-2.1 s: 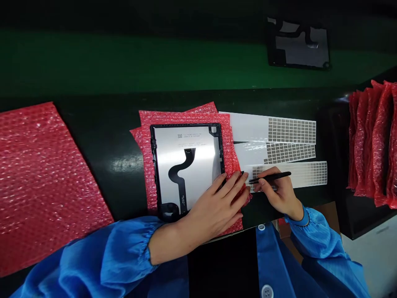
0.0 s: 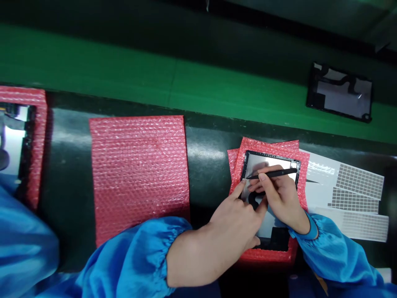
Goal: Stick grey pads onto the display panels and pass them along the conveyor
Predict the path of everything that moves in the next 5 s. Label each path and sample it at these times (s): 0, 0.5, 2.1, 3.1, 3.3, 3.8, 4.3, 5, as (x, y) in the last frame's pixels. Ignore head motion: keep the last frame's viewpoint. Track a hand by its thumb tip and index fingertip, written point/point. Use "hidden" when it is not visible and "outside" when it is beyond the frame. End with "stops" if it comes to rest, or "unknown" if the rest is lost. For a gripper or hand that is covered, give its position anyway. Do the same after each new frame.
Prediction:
black tweezers: (273, 173) (324, 190) (353, 194) (380, 188) (387, 180) (372, 181) (355, 202) (359, 198)
display panel with flex cable: (269, 200) (266, 204) (203, 46) stops
display panel with flex cable: (340, 93) (340, 93) (295, 84) (264, 197) stops
red bubble-wrap bag: (269, 204) (264, 209) (209, 57) stops
left hand: (257, 240)/(260, 200) (233, 189)/(225, 191) (308, 47)/(295, 54) unknown
right hand: (259, 175)/(255, 174) (312, 188)/(305, 185) (351, 193)/(338, 187) (377, 186)/(362, 183) (376, 177)/(362, 175) (373, 179)/(361, 178) (346, 201)/(338, 200) (353, 197)/(342, 196)

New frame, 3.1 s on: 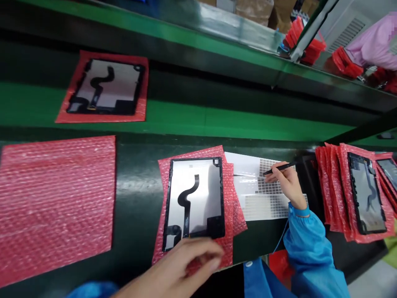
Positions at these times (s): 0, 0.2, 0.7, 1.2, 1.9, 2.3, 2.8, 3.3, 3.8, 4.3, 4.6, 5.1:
black tweezers: (279, 168) (283, 161) (276, 164) (272, 185) (274, 180) (276, 176) (234, 170) (234, 170) (234, 170) (260, 171) (268, 197) (263, 202)
small grey pad: hidden hidden hidden (256, 191) (257, 189) (259, 188) (218, 183) stops
right hand: (274, 166)/(273, 168) (274, 160)/(274, 163) (274, 162)/(272, 165) (265, 185)/(264, 187) (268, 180)/(266, 182) (271, 177)/(269, 180) (226, 173)/(228, 175) (226, 171)/(228, 174) (225, 171)/(228, 175) (251, 171)/(251, 173) (261, 197)/(260, 198) (255, 203)/(254, 203)

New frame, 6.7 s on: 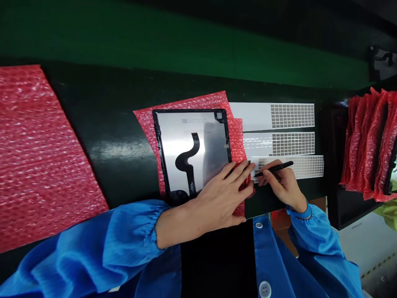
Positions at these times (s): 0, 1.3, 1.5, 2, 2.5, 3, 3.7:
black tweezers: (274, 169) (276, 166) (285, 159) (185, 120) (183, 122) (182, 123) (261, 125)
display panel with flex cable: (194, 156) (194, 156) (194, 156) (194, 156) (194, 156) (194, 156) (201, 165)
red bubble-wrap bag: (197, 163) (197, 163) (197, 163) (197, 163) (197, 163) (197, 163) (203, 181)
small grey pad: (253, 177) (255, 179) (259, 173) (159, 143) (160, 144) (169, 145) (165, 143)
left hand: (250, 221)/(251, 184) (248, 217)/(252, 183) (248, 226)/(257, 186) (215, 199)/(203, 156) (211, 197)/(202, 164) (207, 199)/(198, 167) (164, 160)/(163, 168)
right hand: (263, 170)/(262, 173) (267, 166)/(267, 169) (278, 158)/(276, 162) (163, 120)/(178, 128) (164, 125)/(175, 132) (163, 125)/(173, 131) (246, 123)/(246, 128)

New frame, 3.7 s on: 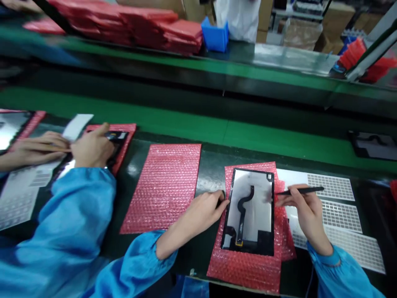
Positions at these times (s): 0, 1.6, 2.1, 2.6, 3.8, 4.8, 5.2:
black tweezers: (300, 191) (305, 202) (306, 202) (306, 204) (342, 212) (328, 217) (330, 215)
display panel with flex cable: (249, 212) (283, 126) (259, 136) stops
display panel with flex cable: (374, 146) (374, 146) (363, 147) (356, 146) (252, 210) (247, 204) (247, 204)
red bubble-wrap bag: (248, 227) (254, 131) (198, 132) stops
left hand: (228, 201)/(224, 207) (248, 111)/(243, 108) (310, 133)/(305, 129) (330, 129)/(321, 128) (232, 219)/(223, 203) (301, 267)/(301, 230) (303, 271)/(301, 229)
right hand: (290, 189)/(288, 190) (305, 199)/(290, 200) (309, 201)/(290, 201) (307, 203)/(290, 201) (335, 210)/(330, 210) (319, 215)/(316, 216) (321, 213)/(318, 215)

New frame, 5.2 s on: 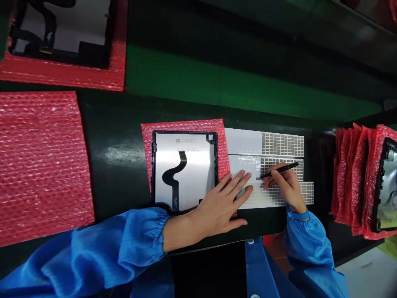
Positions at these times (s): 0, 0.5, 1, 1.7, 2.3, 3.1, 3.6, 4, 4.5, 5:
black tweezers: (279, 171) (250, 154) (233, 153) (234, 153) (265, 187) (260, 205) (260, 202) (244, 174) (173, 146) (173, 145)
small grey pad: (258, 178) (223, 165) (210, 165) (213, 165) (214, 166) (215, 166) (215, 166) (215, 166) hidden hidden
small grey pad: hidden hidden hidden hidden hidden (238, 208) (237, 209) (209, 187) (144, 160) (159, 161)
left hand: (249, 221)/(252, 187) (230, 207)/(225, 191) (215, 201)/(216, 173) (216, 200)/(217, 170) (218, 199)/(215, 166) (232, 259)/(242, 210) (232, 261)/(244, 209) (212, 249)/(208, 210) (198, 228)/(196, 181) (191, 228)/(193, 185)
right hand: (271, 170)/(269, 172) (242, 155)/(244, 156) (225, 155)/(226, 156) (225, 155)/(225, 157) (255, 187)/(253, 186) (248, 206)/(248, 204) (252, 202)/(250, 202) (233, 175)/(232, 177) (158, 146)/(170, 150) (158, 147)/(168, 151)

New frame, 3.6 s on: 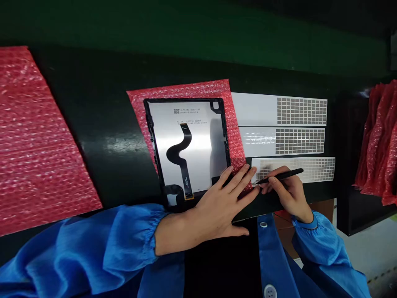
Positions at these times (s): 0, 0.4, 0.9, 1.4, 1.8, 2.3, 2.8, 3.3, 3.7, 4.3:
black tweezers: (279, 176) (267, 141) (171, 112) (170, 111) (193, 101) (252, 122) (259, 121) (255, 120) (269, 137) (319, 164)
display panel with flex cable: (187, 152) (191, 151) (194, 152) (194, 152) (194, 152) (193, 162) outside outside stops
red bubble-wrap bag: (189, 144) (194, 149) (199, 152) (199, 152) (199, 152) (205, 164) (198, 18) (171, 0) stops
red bubble-wrap bag: (34, 142) (34, 142) (34, 142) (34, 142) (34, 142) (34, 142) (34, 142) outside (135, 187) (217, 128)
small grey pad: (254, 185) (225, 158) (141, 132) (160, 136) (155, 135) hidden hidden hidden hidden hidden
left hand: (252, 234)/(260, 186) (233, 224)/(223, 188) (214, 205)/(206, 158) (207, 206)/(203, 163) (187, 169)/(176, 167) (158, 121)/(154, 125) outside (38, 102)/outside (152, 161)/(160, 142) (265, 179)/(292, 147)
right hand: (270, 178)/(267, 178) (253, 143)/(251, 147) (154, 114)/(170, 121) (154, 116)/(168, 123) (177, 99)/(191, 111) (248, 118)/(244, 123) (255, 114)/(249, 117) (248, 116)/(245, 118) (260, 134)/(255, 129) (308, 178)/(306, 173)

